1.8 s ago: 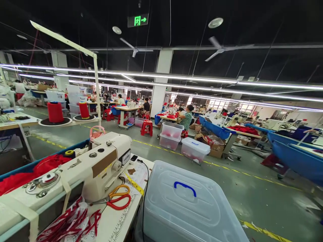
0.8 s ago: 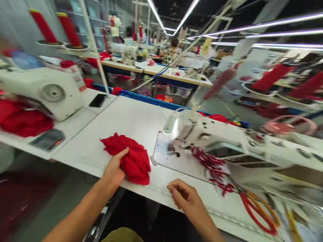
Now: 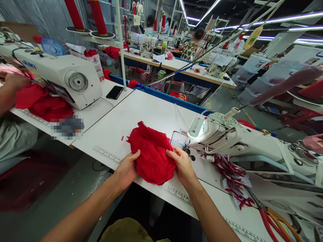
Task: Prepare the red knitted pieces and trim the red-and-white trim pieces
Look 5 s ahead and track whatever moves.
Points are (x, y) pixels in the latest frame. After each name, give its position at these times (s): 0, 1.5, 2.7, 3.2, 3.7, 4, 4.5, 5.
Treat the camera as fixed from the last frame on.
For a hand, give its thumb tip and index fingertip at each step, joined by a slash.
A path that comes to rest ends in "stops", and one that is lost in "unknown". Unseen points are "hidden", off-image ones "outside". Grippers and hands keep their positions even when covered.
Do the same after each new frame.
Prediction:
stack of red knitted pieces: (152, 154) (156, 151) (148, 159) (149, 147) (148, 136) (152, 136) (159, 110) (158, 109)
left hand: (142, 149)/(146, 146) (144, 150)/(147, 147) (135, 153)/(134, 147) (136, 139)/(139, 132) (142, 125)/(143, 118) (145, 131)/(150, 124) (156, 113)/(152, 107) (162, 114)/(162, 115)
right hand: (165, 150)/(163, 146) (149, 165)/(149, 158) (167, 154)/(166, 154) (166, 161)/(165, 152) (166, 161)/(164, 156) (170, 166)/(167, 163) (173, 164)/(167, 163) (174, 166)/(165, 165)

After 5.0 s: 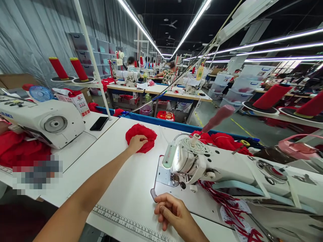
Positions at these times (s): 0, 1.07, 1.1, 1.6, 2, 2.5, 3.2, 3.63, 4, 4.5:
oval red knitted piece: hidden hidden hidden hidden hidden (126, 116) (145, 231) (150, 236) outside outside
left hand: (148, 140)/(147, 141) (142, 135)/(145, 136) (142, 139)/(145, 141) (149, 136)/(148, 137) (149, 132)/(147, 136) (126, 103)/(129, 105) (154, 198)/(160, 189) (161, 201)/(162, 203) (165, 204)/(163, 203) (167, 210)/(171, 214)
right hand: (160, 206)/(154, 203) (162, 206)/(155, 202) (162, 206)/(155, 203) (161, 204)/(155, 202) (161, 204)/(155, 202) (161, 204)/(155, 201) (167, 201)/(168, 189) (177, 204)/(172, 193) (182, 212)/(174, 198) (179, 205)/(177, 212)

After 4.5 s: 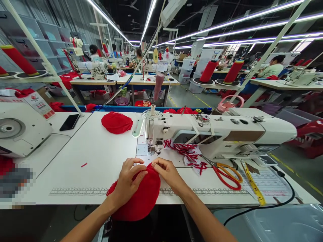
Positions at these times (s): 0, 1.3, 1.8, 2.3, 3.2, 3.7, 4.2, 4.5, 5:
oval red knitted piece: (137, 195) (140, 195) (143, 192) (146, 189) (141, 195) (142, 192) (144, 194) (145, 196) (151, 188)
left hand: (143, 170)/(147, 171) (143, 165)/(145, 164) unknown

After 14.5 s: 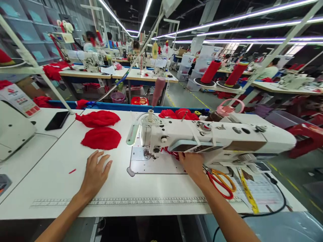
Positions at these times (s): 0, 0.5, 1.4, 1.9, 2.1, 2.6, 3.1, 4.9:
red-and-white trim piece: hidden (147, 174) (141, 172) (143, 172) (143, 173) (142, 172) (140, 169) hidden
left hand: (108, 161)/(109, 155) (127, 178)/(133, 172) (141, 165)/(140, 169) (143, 169)/(141, 173) (141, 168)/(141, 173) (140, 165)/(140, 173) (141, 164)/(139, 170) unknown
right hand: (179, 149)/(182, 157) (153, 184)/(147, 181) (151, 171)/(145, 168) (146, 165)/(146, 170) (147, 165)/(146, 170) (147, 160)/(148, 168) (159, 169)/(155, 171) (200, 171)/(199, 163)

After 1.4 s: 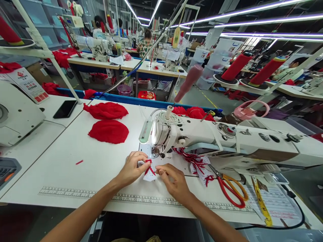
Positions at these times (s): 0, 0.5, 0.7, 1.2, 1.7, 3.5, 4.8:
right hand: (161, 170)/(154, 167) (155, 164)/(154, 168) (156, 163)/(155, 168) (157, 158)/(156, 167) (168, 168)/(164, 170) (212, 175)/(211, 166) (197, 159)/(191, 149)

